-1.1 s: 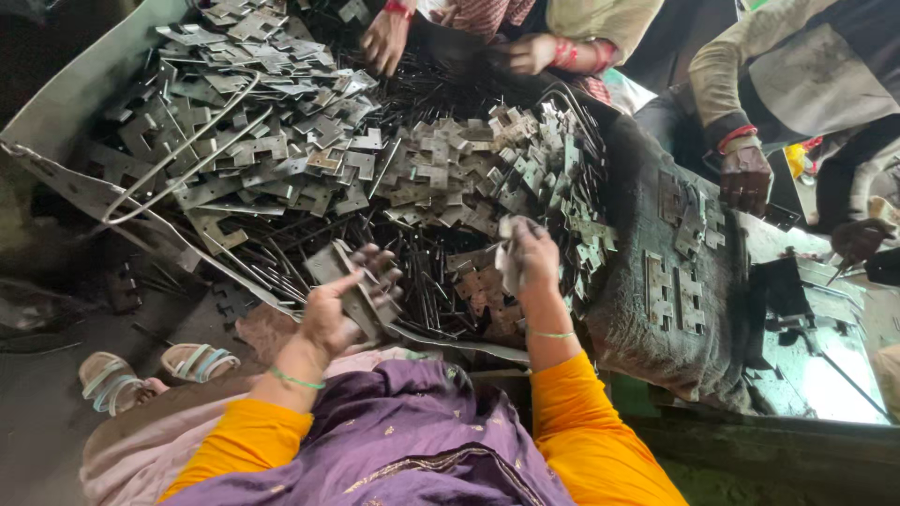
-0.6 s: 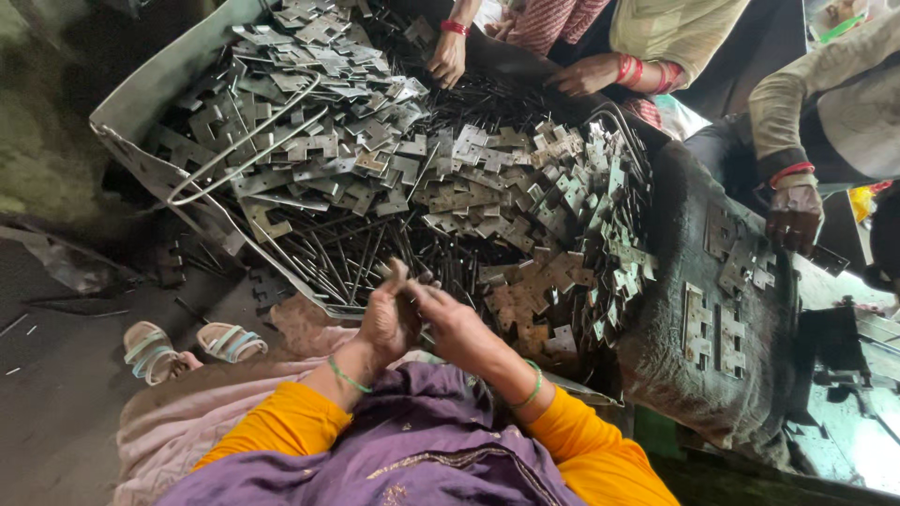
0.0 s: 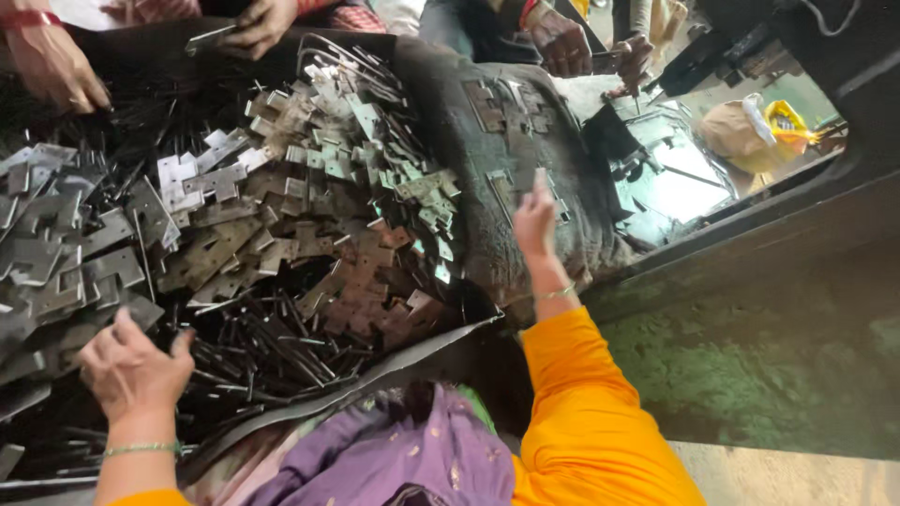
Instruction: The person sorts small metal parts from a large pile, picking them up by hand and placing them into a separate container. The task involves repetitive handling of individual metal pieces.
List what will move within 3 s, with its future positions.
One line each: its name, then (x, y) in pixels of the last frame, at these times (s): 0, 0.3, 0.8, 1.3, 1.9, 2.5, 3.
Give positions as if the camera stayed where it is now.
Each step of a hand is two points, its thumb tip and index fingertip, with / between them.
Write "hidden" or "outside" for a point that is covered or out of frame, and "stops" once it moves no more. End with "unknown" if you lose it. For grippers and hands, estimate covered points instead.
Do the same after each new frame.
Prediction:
metal hinge leaf: (541, 190) (570, 179) (568, 204) stops
metal hinge leaf: (543, 193) (574, 180) (577, 202) stops
silver hinge leaf: (138, 312) (151, 331) (75, 413) (40, 385) (207, 364) (107, 446) (229, 413)
dull grey hinge leaf: hidden hidden hidden (230, 277) (220, 270) (327, 283) (240, 411)
left hand: (182, 335)/(125, 320) (171, 349)/(150, 354) (112, 385)/(91, 389) (94, 392)/(97, 371) (199, 389)/(184, 380) (88, 426)/(94, 406) (210, 406)/(260, 386)
right hand: (525, 199)/(537, 171) (579, 185)/(577, 165) (421, 218)/(407, 201) (258, 263)/(232, 253) (245, 262)/(230, 252) (334, 292)/(320, 255) (285, 441)/(235, 404)

